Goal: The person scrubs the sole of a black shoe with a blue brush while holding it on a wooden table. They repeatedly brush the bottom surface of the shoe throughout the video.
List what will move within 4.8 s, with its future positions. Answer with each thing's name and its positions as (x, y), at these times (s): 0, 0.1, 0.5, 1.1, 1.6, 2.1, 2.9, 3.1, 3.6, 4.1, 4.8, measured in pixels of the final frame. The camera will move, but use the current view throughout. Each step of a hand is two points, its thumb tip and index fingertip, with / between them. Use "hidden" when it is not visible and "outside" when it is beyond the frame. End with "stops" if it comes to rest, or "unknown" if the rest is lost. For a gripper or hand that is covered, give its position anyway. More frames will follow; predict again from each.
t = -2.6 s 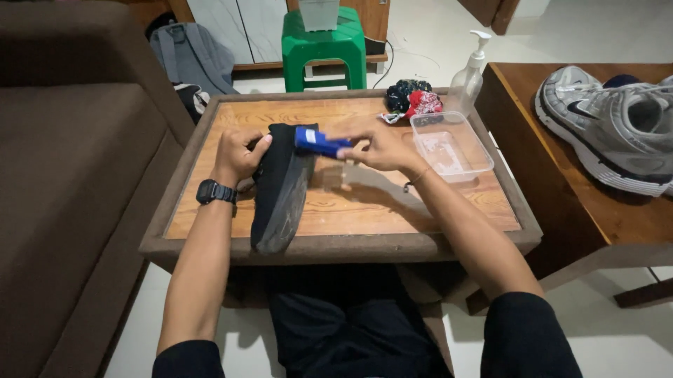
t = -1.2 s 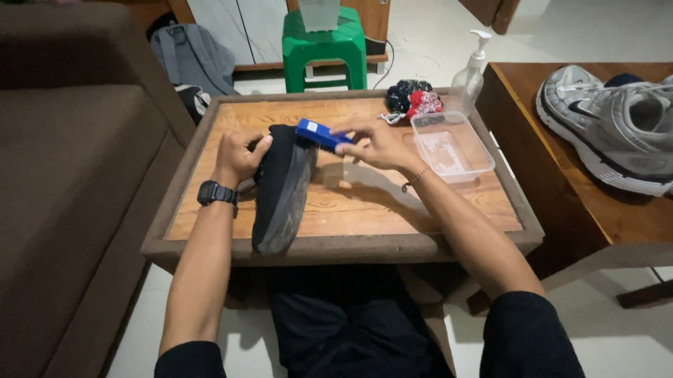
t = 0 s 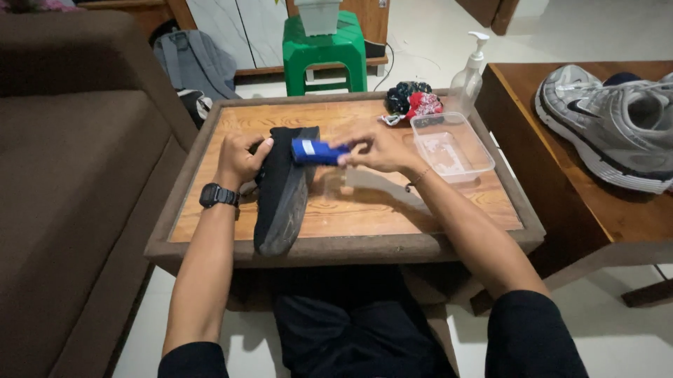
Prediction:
right hand: (339, 161)/(331, 141) (336, 156)/(331, 139) (340, 163)/(333, 145) (340, 158)/(335, 138) (340, 159)/(336, 131) (341, 163)/(333, 133) (340, 165)/(334, 138) (338, 164)/(332, 136) (342, 157)/(337, 119) stops

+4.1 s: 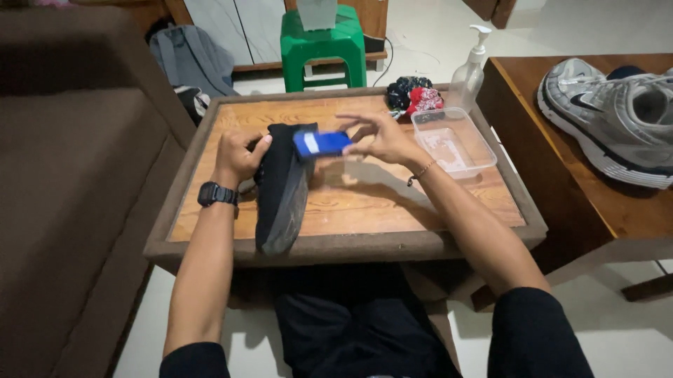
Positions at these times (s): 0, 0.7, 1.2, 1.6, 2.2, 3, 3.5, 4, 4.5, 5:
right hand: (345, 154)/(337, 109) (339, 147)/(334, 111) (339, 147)/(333, 110) (337, 152)/(329, 120) (341, 150)/(332, 116) (342, 150)/(334, 123) (342, 145)/(337, 117) (343, 145)/(340, 118) stops

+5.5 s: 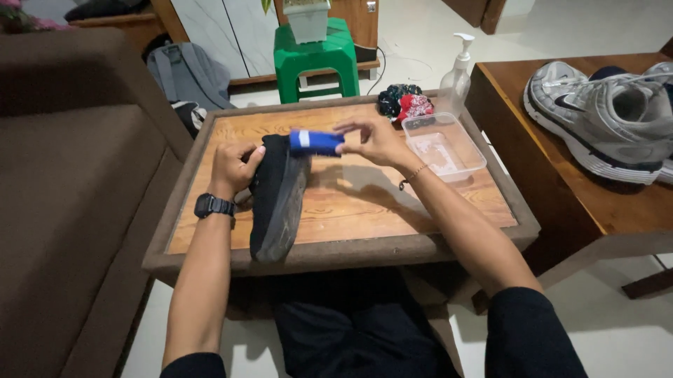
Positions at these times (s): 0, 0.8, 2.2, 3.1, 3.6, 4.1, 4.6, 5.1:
blue scrub brush: (317, 143) (316, 153) (317, 147) (317, 145) (316, 143) (313, 148) stops
right hand: (336, 155)/(332, 129) (338, 155)/(332, 129) (338, 158)/(334, 137) (337, 152)/(333, 147) (331, 153)/(328, 142) (333, 158)/(327, 146) stops

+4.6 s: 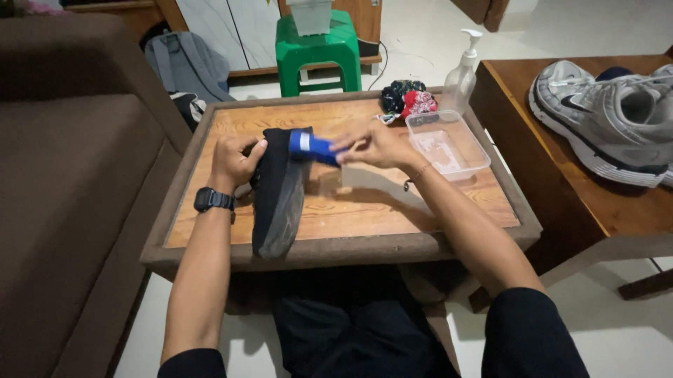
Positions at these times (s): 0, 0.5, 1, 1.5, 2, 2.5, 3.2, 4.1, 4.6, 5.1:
blue scrub brush: (317, 148) (318, 143) (321, 139) (323, 133) (325, 134) (327, 128) (319, 141) (317, 133) (317, 133) (320, 138)
black shoe with grey sole: (280, 191) (279, 188) (281, 189) (282, 190) (282, 190) (283, 188) (287, 184) (286, 177) (288, 178) (282, 183)
left hand: (265, 137)/(251, 156) (267, 139)/(255, 152) (267, 138)/(255, 153) (268, 139)/(255, 154) (268, 137)/(256, 154) (269, 137)/(257, 152) (268, 136)/(263, 140) (263, 133)/(256, 143) (265, 131)/(258, 140) (264, 133)/(253, 148)
right hand: (334, 155)/(330, 143) (340, 155)/(333, 141) (337, 154)/(332, 140) (341, 149)/(335, 136) (340, 151)/(334, 129) (343, 145)/(337, 116) (338, 156)/(330, 128) (335, 150)/(327, 124) (334, 146)/(326, 125) (334, 148)/(331, 121)

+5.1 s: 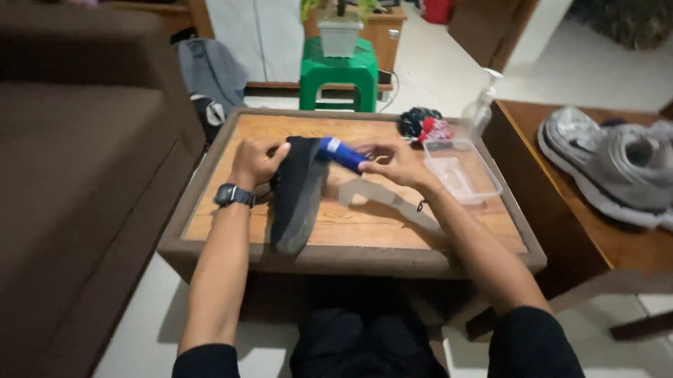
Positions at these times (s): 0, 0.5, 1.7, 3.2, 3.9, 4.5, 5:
right hand: (356, 166)/(356, 141) (365, 171)/(365, 146) (358, 166)/(354, 149) (359, 172)/(358, 160) (358, 174)/(355, 159) (358, 169)/(356, 155) (362, 173)/(358, 161)

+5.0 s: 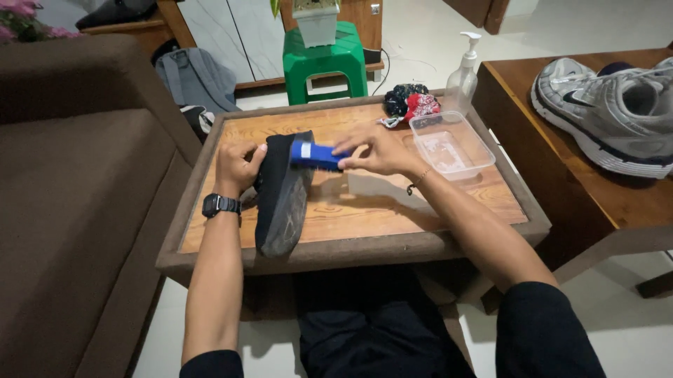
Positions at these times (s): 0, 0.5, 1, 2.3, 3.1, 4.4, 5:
blue scrub brush: (319, 156) (320, 153) (319, 157) (323, 139) (319, 158) (318, 157) (321, 152)

